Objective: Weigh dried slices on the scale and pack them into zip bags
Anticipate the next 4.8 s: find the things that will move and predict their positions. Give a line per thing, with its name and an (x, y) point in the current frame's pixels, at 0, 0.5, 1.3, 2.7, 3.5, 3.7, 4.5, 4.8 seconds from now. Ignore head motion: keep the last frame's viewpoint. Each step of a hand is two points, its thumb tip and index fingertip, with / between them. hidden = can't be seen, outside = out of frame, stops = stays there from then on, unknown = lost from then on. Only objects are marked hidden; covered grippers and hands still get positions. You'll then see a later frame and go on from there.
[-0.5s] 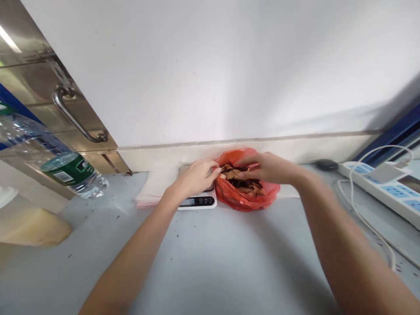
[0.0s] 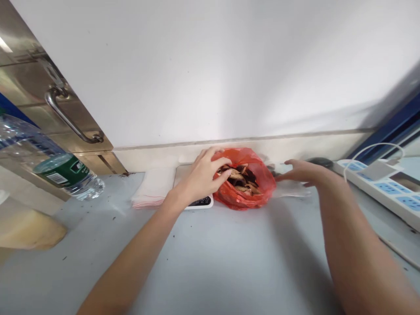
clear zip bag: (290, 183) (303, 144) (199, 171) (200, 175) (202, 168) (204, 164) (231, 161) (241, 151)
bunch of dark dried slices: hidden (286, 134) (195, 169) hidden hidden hidden (219, 160) (236, 174)
left hand: (229, 170)/(232, 169) (223, 155)/(226, 151) (191, 156)/(188, 159) (207, 178)/(207, 190) (199, 167)/(199, 174) (206, 169)/(206, 178) (213, 143)/(213, 144) (227, 127)/(230, 130)
right hand: (271, 176)/(281, 176) (289, 145)/(293, 149) (213, 175)/(241, 179) (212, 180)/(217, 182) (221, 163)/(221, 166) (217, 175)/(214, 181) (266, 173)/(281, 178) (263, 173)/(271, 178)

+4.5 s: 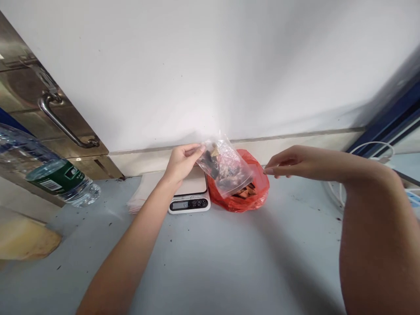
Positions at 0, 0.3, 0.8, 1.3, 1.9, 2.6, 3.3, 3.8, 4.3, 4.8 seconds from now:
clear zip bag: (224, 164) (235, 154) (248, 126) (179, 152) (78, 174) (125, 201) (145, 191) stops
bunch of dark dried slices: (215, 162) (232, 176) (230, 187) stops
left hand: (208, 146)/(208, 147) (222, 129)/(224, 132) (231, 111)/(237, 112) (179, 131)/(180, 139) (136, 158)/(134, 167) (158, 188)/(161, 183) (183, 168)/(181, 174) (219, 193)/(220, 186) (210, 189)/(213, 197) (205, 179)/(208, 183)
right hand: (260, 175)/(275, 180) (258, 175)/(266, 179) (248, 162)/(252, 144) (205, 160)/(224, 168) (147, 167)/(153, 165) (149, 209)/(156, 207) (213, 185)/(212, 181) (240, 182)/(235, 177) (243, 167)/(238, 161) (252, 146)/(246, 141)

